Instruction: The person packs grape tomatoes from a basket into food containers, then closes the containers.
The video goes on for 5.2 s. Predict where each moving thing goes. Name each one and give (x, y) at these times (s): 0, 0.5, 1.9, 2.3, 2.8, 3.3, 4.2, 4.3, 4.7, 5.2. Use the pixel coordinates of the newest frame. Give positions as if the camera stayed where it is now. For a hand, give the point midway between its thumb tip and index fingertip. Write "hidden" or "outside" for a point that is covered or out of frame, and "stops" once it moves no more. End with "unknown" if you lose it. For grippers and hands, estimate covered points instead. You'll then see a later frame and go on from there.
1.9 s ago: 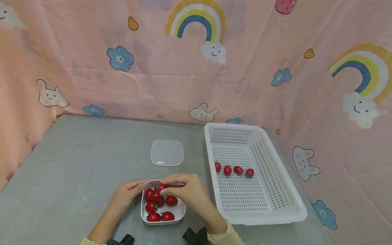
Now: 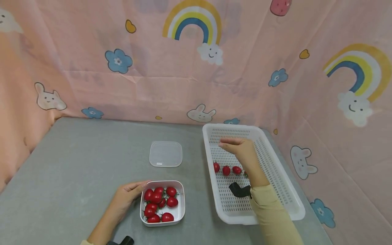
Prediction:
red grape tomato: (216, 167) (216, 167) (217, 151) (198, 163) (175, 185) (162, 207) (161, 211) stops
right hand: (226, 141) (222, 156) (223, 147) (205, 159) (180, 181) (165, 204) (210, 159) (215, 154) (224, 155) (228, 162)

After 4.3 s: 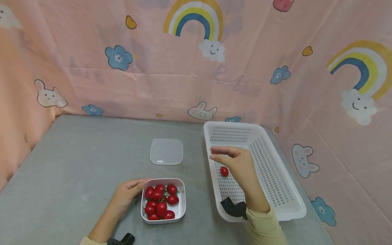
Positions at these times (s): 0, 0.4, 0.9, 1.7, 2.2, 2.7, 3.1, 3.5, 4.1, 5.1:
red grape tomato: (224, 171) (224, 171) (224, 171) (224, 172) (224, 170) (221, 158) (206, 161) (188, 175) (173, 186) (168, 191)
right hand: (217, 152) (225, 153) (229, 160) (228, 169) (228, 167) (227, 153) (213, 157) (195, 170) (178, 181) (172, 186)

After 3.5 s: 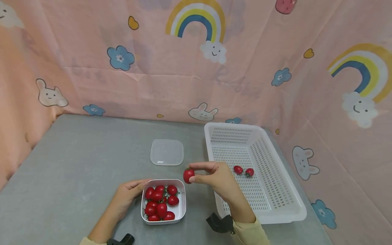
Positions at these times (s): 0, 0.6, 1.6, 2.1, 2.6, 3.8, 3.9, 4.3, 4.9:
red grape tomato: (189, 176) (173, 187) (168, 192) stops
red grape tomato: (250, 172) (250, 172) (250, 172) (250, 172) (250, 172) (250, 172) (250, 172) (250, 172) (231, 155)
right hand: (195, 171) (179, 182) (173, 187) (206, 159) (245, 144) (255, 162) (256, 164) (254, 166) (235, 150)

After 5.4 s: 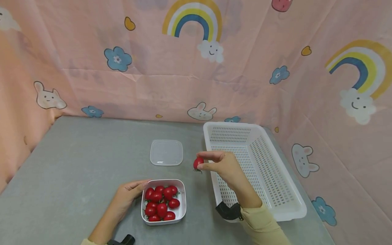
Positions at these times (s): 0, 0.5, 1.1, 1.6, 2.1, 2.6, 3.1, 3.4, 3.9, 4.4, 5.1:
red grape tomato: (198, 163) (180, 178) (172, 201) (175, 205) (178, 208) stops
red grape tomato: (236, 170) (236, 170) (236, 170) (236, 170) (236, 170) (236, 170) (236, 170) (235, 171) (231, 156) (198, 158) (167, 172)
right hand: (204, 160) (185, 173) (175, 196) (174, 200) (222, 155) (237, 150) (240, 159) (237, 168) (234, 153) (202, 155) (171, 171)

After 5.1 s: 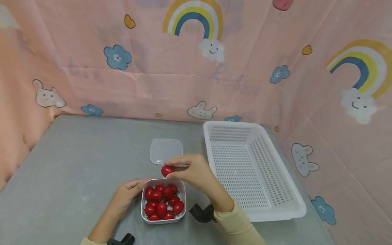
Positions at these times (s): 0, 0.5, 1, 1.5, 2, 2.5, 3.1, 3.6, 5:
red grape tomato: (167, 171) (156, 186) stops
translucent square container lid: (167, 151) (167, 151) (167, 151) (167, 151) (167, 151) (166, 152) (164, 151) (160, 148) (164, 171)
left hand: (155, 180) (155, 180) (155, 180) (156, 179) (156, 154) (158, 149) (154, 148) (150, 143) (150, 170)
right hand: (171, 170) (159, 185) (166, 173) (179, 144) (188, 147) (190, 150) (188, 147) (184, 142) (193, 170)

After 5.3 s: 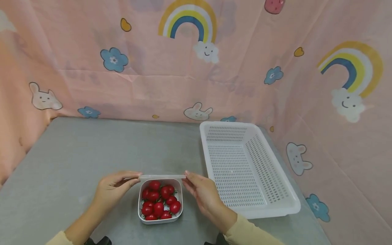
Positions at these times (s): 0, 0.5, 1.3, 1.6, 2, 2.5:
translucent square container lid: (162, 177) (160, 186) (160, 194) (160, 196) stops
left hand: (146, 179) (145, 189) (146, 191) (148, 193) (147, 196) (148, 198)
right hand: (191, 172) (189, 180) (186, 191) (188, 194) stops

